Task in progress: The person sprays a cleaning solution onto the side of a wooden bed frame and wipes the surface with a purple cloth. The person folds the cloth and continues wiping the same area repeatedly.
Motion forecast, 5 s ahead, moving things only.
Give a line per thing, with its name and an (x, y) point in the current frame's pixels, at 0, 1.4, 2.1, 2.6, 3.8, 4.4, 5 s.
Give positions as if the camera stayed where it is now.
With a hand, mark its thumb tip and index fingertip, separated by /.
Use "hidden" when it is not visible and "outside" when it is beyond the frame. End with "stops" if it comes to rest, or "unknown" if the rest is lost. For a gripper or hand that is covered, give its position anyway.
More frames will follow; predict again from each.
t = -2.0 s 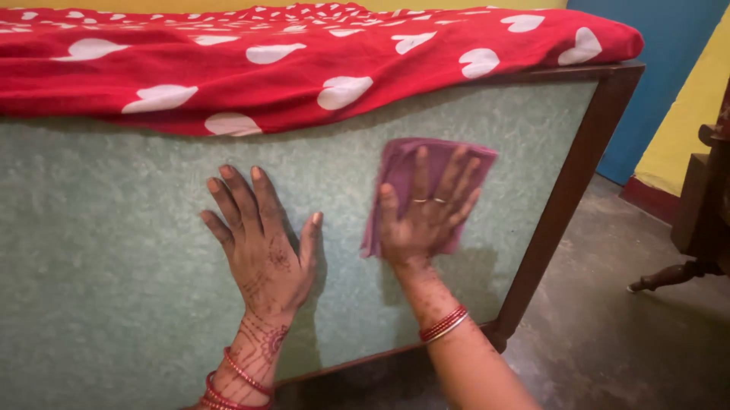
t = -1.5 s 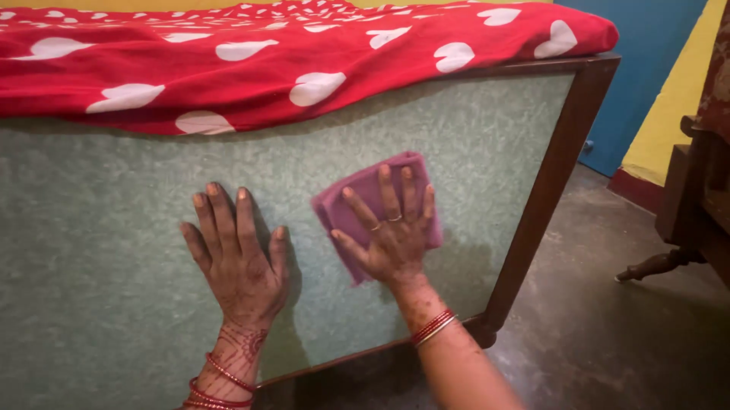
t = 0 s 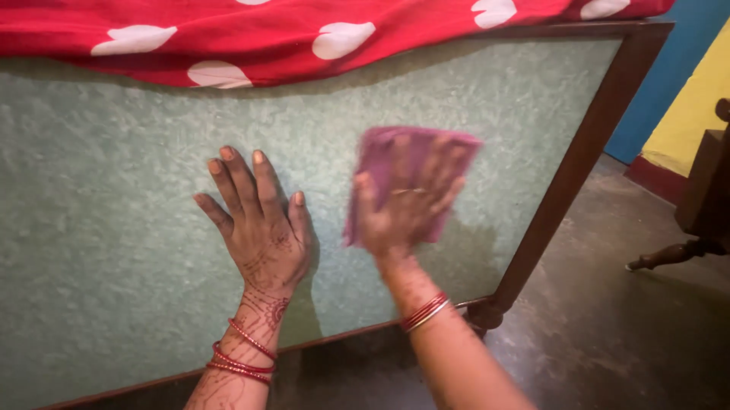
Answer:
purple cloth: (411, 184) (454, 149) (328, 129) (432, 103) (600, 108) (586, 142) (614, 90)
left hand: (297, 194)/(256, 154) (388, 234)/(422, 181) (336, 197)/(305, 137) (407, 160)/(410, 101) (506, 161)/(542, 109) (507, 160)/(533, 121) (507, 159)/(532, 122)
right hand: (357, 175)/(402, 136) (417, 142)/(459, 106) (330, 140)/(319, 85) (427, 119)/(440, 61) (576, 108)/(625, 69) (576, 131)/(640, 113) (608, 75)/(675, 58)

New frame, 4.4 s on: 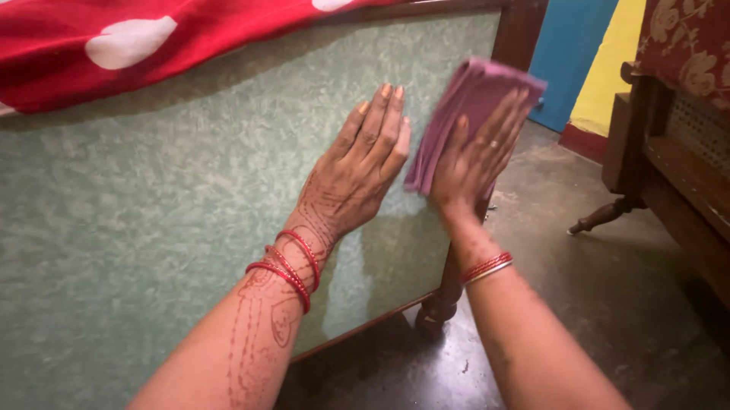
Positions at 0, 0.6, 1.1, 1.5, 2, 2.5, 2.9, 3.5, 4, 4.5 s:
purple cloth: (473, 128) (493, 72) (504, 64) (502, 50) (482, 125) (483, 102) (467, 158) (478, 122) (471, 172) (465, 194)
right hand: (461, 118)/(517, 92) (484, 57)/(540, 34) (503, 48)/(555, 24) (495, 36)/(553, 8) (484, 118)/(526, 95) (472, 93)/(523, 68) (466, 151)/(507, 134) (479, 119)/(525, 105) (469, 167)/(509, 149) (469, 187)/(505, 173)

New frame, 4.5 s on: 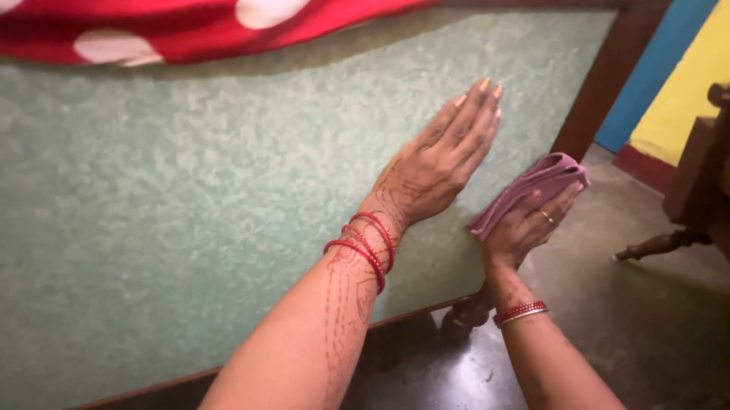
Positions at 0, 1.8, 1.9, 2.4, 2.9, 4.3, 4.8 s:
purple cloth: (529, 198) (534, 190) (530, 187) (545, 156) (572, 143) (524, 224) (561, 160)
left hand: (465, 151)/(492, 106) outside outside (382, 194)/(354, 110) (355, 187)/(341, 112) (351, 184)/(340, 117) (366, 206)/(350, 156)
right hand: (536, 192)/(578, 182) (540, 182)/(583, 174) (532, 180)/(576, 171) (548, 145)/(596, 127) (569, 135)/(623, 111) (520, 215)/(565, 196) (562, 153)/(613, 131)

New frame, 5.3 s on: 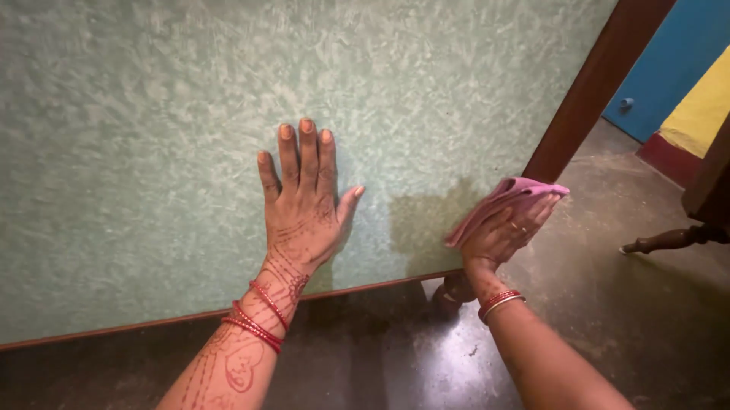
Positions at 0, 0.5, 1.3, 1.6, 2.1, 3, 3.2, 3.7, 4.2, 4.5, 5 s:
purple cloth: (506, 212) (537, 149) (509, 187) (523, 174) (497, 232) (503, 214) (493, 234) (485, 212) (378, 119) (346, 119) (405, 129)
left hand: (357, 190)/(322, 131) (357, 191)/(321, 133) (358, 194)/(324, 136) (357, 196)/(322, 138) (359, 195)/(321, 140) (352, 206)/(326, 153) (353, 206)/(325, 154) (348, 207)/(327, 153) (333, 189)/(343, 141) (318, 166)/(312, 112) (367, 175)/(379, 114)
right hand: (507, 202)/(552, 192) (545, 139)/(596, 125) (519, 179)/(564, 171) (529, 165)/(574, 154) (496, 223)/(537, 215) (503, 206)/(546, 198) (491, 228)/(530, 224) (486, 196)/(521, 189) (350, 131)/(386, 81) (333, 135)/(340, 82) (390, 132)/(416, 82)

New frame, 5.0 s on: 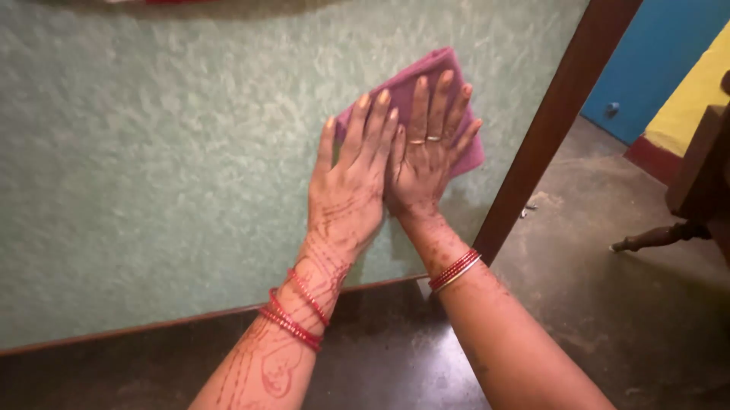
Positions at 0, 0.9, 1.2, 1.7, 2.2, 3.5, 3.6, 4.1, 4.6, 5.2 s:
purple cloth: (413, 123) (224, 55) (286, 61) (419, 76) (482, 92) (243, 104) (266, 101) (363, 97) (481, 115) (416, 118)
left hand: (377, 167)/(389, 109) (217, 119)/(154, 64) (265, 115)/(213, 33) (384, 134)/(373, 61) (435, 142)/(442, 76) (252, 162)/(197, 113) (264, 161)/(217, 107) (349, 159)/(320, 95) (439, 173)/(445, 112) (369, 177)/(369, 115)
right hand: (397, 127)/(422, 79) (203, 91)/(139, 28) (252, 78)/(213, 9) (390, 92)/(385, 38) (448, 104)/(495, 46) (236, 144)/(221, 62) (255, 140)/(244, 59) (350, 131)/(375, 44) (451, 143)/(500, 64) (382, 131)/(433, 66)

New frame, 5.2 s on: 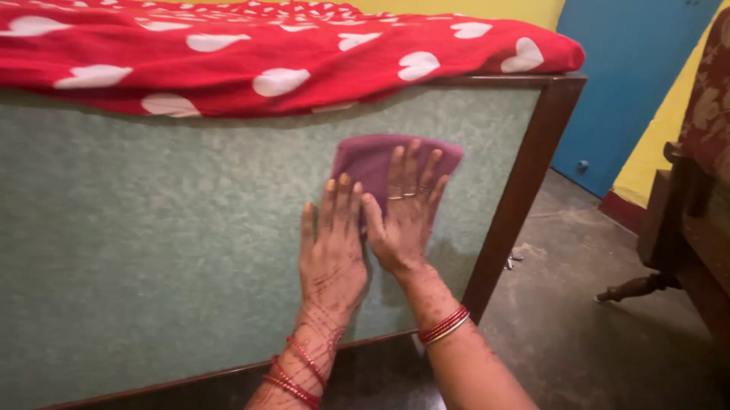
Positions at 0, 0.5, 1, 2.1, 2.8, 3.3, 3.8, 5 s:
purple cloth: (392, 187) (292, 191) (240, 215) (444, 209) (373, 203) (276, 231) (262, 244) (449, 237)
left hand: (355, 235)/(353, 186) (274, 237)/(250, 199) (240, 242)/(200, 204) (421, 236)/(428, 191) (350, 234)/(346, 188) (267, 263)/(245, 224) (263, 278)/(233, 241) (424, 270)/(431, 227)
right hand: (365, 197)/(403, 148) (273, 203)/(282, 151) (231, 233)/(218, 186) (428, 215)/(450, 181) (359, 213)/(374, 171) (264, 245)/(260, 202) (253, 260)/(238, 225) (436, 249)/(452, 214)

